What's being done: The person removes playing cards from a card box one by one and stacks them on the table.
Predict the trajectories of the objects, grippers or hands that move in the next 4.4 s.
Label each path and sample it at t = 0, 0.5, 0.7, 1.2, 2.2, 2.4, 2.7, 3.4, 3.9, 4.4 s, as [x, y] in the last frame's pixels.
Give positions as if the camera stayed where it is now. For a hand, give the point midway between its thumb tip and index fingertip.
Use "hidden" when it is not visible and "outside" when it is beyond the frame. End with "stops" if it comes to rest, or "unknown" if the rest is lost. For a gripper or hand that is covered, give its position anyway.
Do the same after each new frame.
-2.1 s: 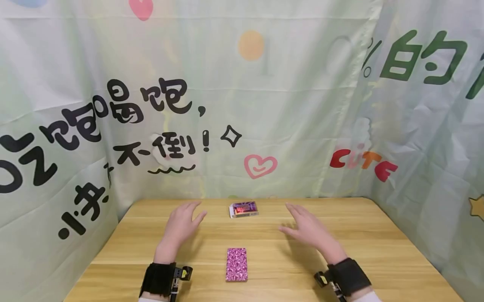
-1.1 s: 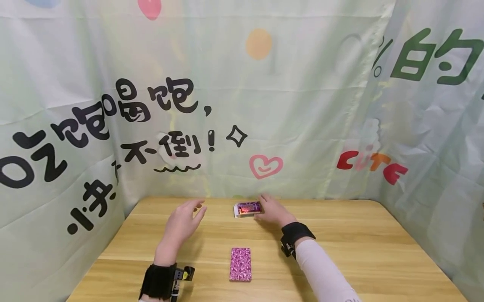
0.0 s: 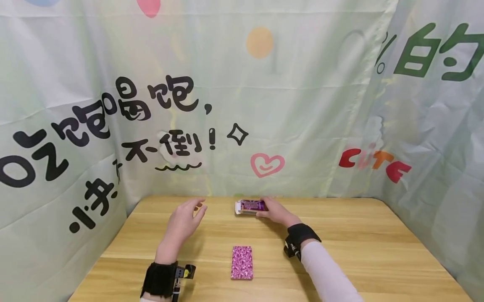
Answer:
shiny purple card box: [251, 206] [259, 208] [264, 211] [270, 222] [268, 230] [268, 230] [269, 230] [267, 231] [275, 224] [276, 221]
pink patterned playing card: hidden hidden hidden hidden hidden hidden [251, 229] [250, 230] [245, 220] [235, 232]
left hand: [209, 204] [212, 204] [216, 204] [233, 210] [257, 231] [255, 231] [253, 230] [253, 233] [236, 218] [233, 221]
right hand: [261, 208] [271, 210] [276, 212] [284, 226] [280, 232] [280, 233] [281, 232] [280, 234] [287, 228] [290, 226]

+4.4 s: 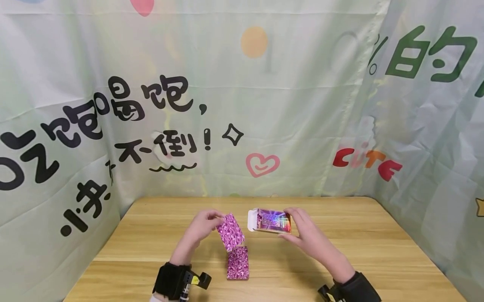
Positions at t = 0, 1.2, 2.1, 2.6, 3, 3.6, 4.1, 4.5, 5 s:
pink patterned playing card: [231, 232] [237, 263] [237, 263] [237, 263] [237, 263] hidden hidden hidden hidden
pink patterned playing card: hidden hidden [248, 228] [242, 219] [231, 228] [237, 261] stops
left hand: [229, 221] [244, 221] [250, 229] [234, 216] [230, 216] [241, 248] [241, 245] [246, 220] [255, 228]

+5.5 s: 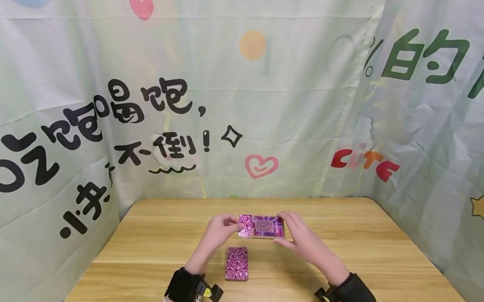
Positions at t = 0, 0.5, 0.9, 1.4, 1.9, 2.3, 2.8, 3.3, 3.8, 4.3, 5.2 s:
pink patterned playing card: [245, 226] [237, 217] [230, 237] [236, 262] [236, 264] [236, 264] [236, 264] [236, 264] [236, 264] [236, 264] hidden
pink patterned playing card: hidden hidden hidden hidden hidden hidden hidden hidden [246, 228] [233, 220] [236, 264]
left hand: [246, 227] [228, 213] [229, 224] [239, 249] [239, 244] [244, 222] [254, 229] [252, 231] [250, 230] [227, 212] [239, 252]

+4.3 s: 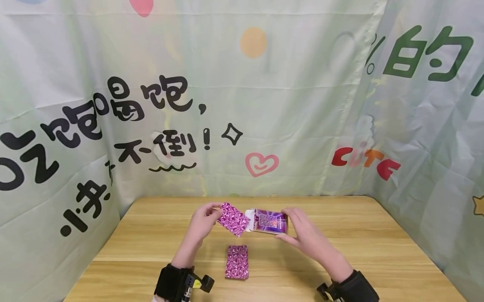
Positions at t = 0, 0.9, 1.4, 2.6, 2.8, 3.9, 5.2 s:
pink patterned playing card: [233, 219] [237, 262] [237, 262] [237, 262] [237, 262] hidden hidden
pink patterned playing card: hidden hidden hidden [241, 219] [235, 217] [236, 264] [236, 265]
left hand: [227, 210] [240, 250] [245, 219] [236, 215] [228, 208] [242, 248] [245, 222]

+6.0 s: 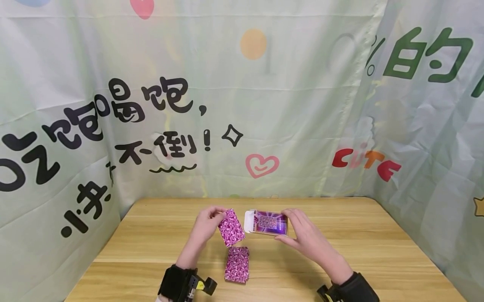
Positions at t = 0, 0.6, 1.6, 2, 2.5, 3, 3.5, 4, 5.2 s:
pink patterned playing card: [231, 227] [237, 261] [238, 264] [238, 264] [238, 264] [238, 264] [238, 264] hidden hidden
pink patterned playing card: hidden hidden hidden hidden [247, 225] [243, 220] [230, 219] [236, 254] [238, 263]
left hand: [230, 214] [241, 247] [246, 218] [254, 228] [249, 226] [238, 217] [225, 206] [241, 240] [250, 221]

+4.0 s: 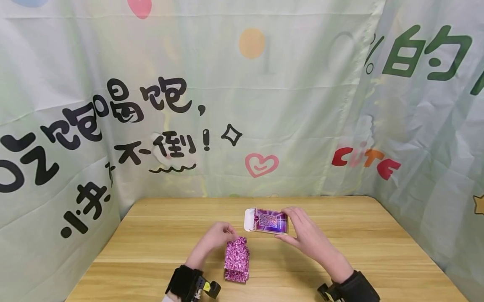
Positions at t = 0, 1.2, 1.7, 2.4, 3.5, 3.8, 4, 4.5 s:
pink patterned playing card: hidden hidden hidden [240, 216] [237, 262] stops
left hand: [240, 239] [250, 221] [253, 228] [231, 213] [238, 248] [239, 246] [240, 231] [250, 221]

